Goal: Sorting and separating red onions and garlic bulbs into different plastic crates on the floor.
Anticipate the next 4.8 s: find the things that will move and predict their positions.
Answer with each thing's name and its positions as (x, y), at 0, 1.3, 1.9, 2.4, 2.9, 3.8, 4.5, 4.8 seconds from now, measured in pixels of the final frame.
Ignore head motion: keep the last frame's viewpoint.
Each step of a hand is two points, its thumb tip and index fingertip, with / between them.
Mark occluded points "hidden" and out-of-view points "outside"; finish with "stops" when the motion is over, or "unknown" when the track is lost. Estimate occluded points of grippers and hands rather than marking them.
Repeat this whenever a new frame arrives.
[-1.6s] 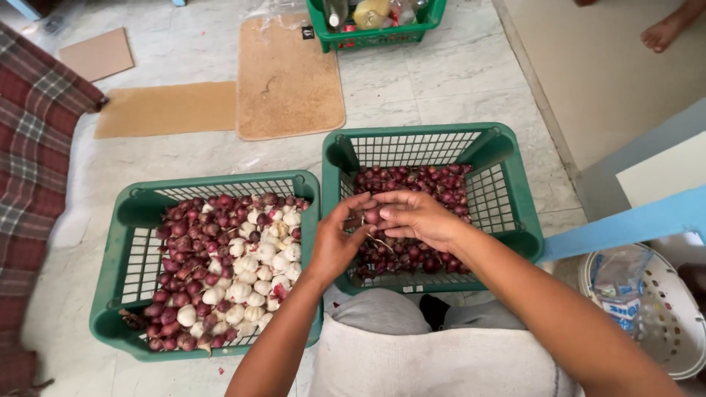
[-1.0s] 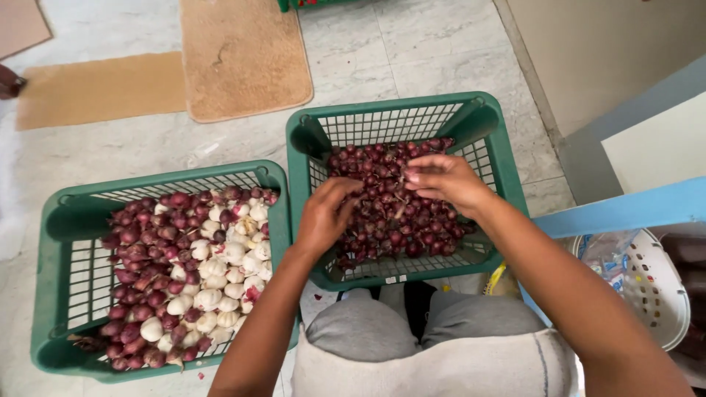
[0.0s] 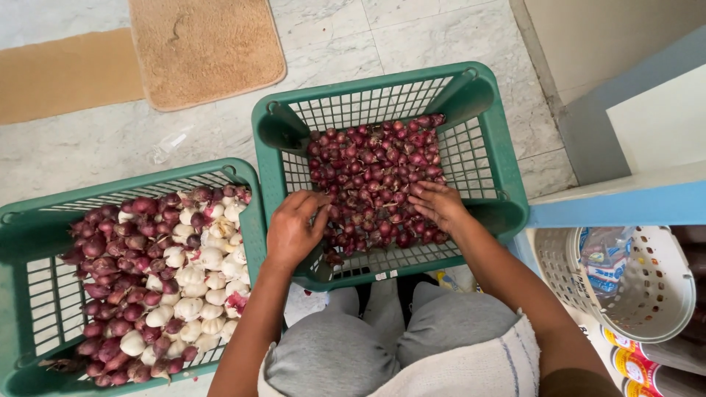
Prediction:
small red onion: (242, 233) (242, 233) (242, 233) (235, 224) (228, 216) (362, 141) (456, 190) (449, 208)
left hand: (326, 207)/(328, 198) (327, 217)/(327, 208) (320, 219)/(320, 211) (234, 219)/(230, 213) (243, 219)/(242, 203) (362, 159)/(356, 127) (334, 209)/(338, 192) (332, 209)/(334, 201)
right hand: (419, 191)/(418, 183) (406, 158)/(394, 147) (330, 337)/(313, 318) (351, 209)/(336, 198) (350, 187)/(336, 178) (395, 130)/(378, 120) (462, 183)/(452, 174) (456, 203)/(448, 194)

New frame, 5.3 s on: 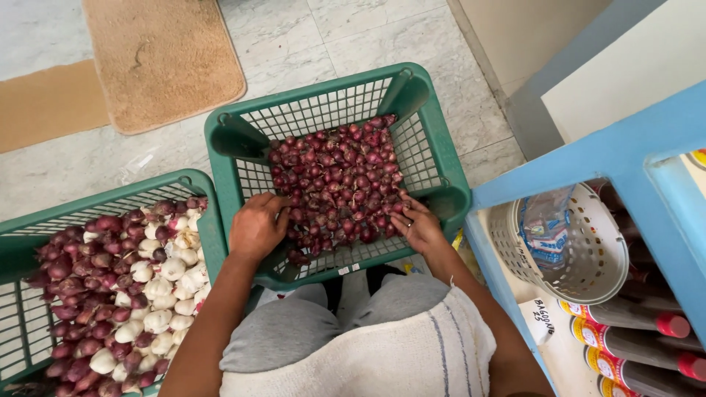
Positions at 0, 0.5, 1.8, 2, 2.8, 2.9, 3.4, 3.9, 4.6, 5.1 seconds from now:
small red onion: (163, 233) (163, 233) (163, 233) (160, 231) (147, 226) (146, 225) (290, 162) (353, 159) (392, 158) (395, 178)
left hand: (285, 212)/(289, 203) (285, 212)/(289, 203) (244, 233)/(247, 224) (193, 231)/(191, 220) (178, 232)/(170, 222) (178, 226)/(161, 213) (286, 163)/(263, 105) (366, 170)/(351, 141) (338, 173)/(334, 150) (333, 180)/(330, 161)
right hand: (405, 208)/(401, 194) (406, 207)/(405, 194) (433, 223)/(425, 214) (429, 200)/(420, 191) (277, 243)/(265, 231) (277, 227)/(265, 215) (309, 154)/(300, 140) (368, 158)/(357, 144) (391, 163)/(390, 150) (397, 183)/(397, 174)

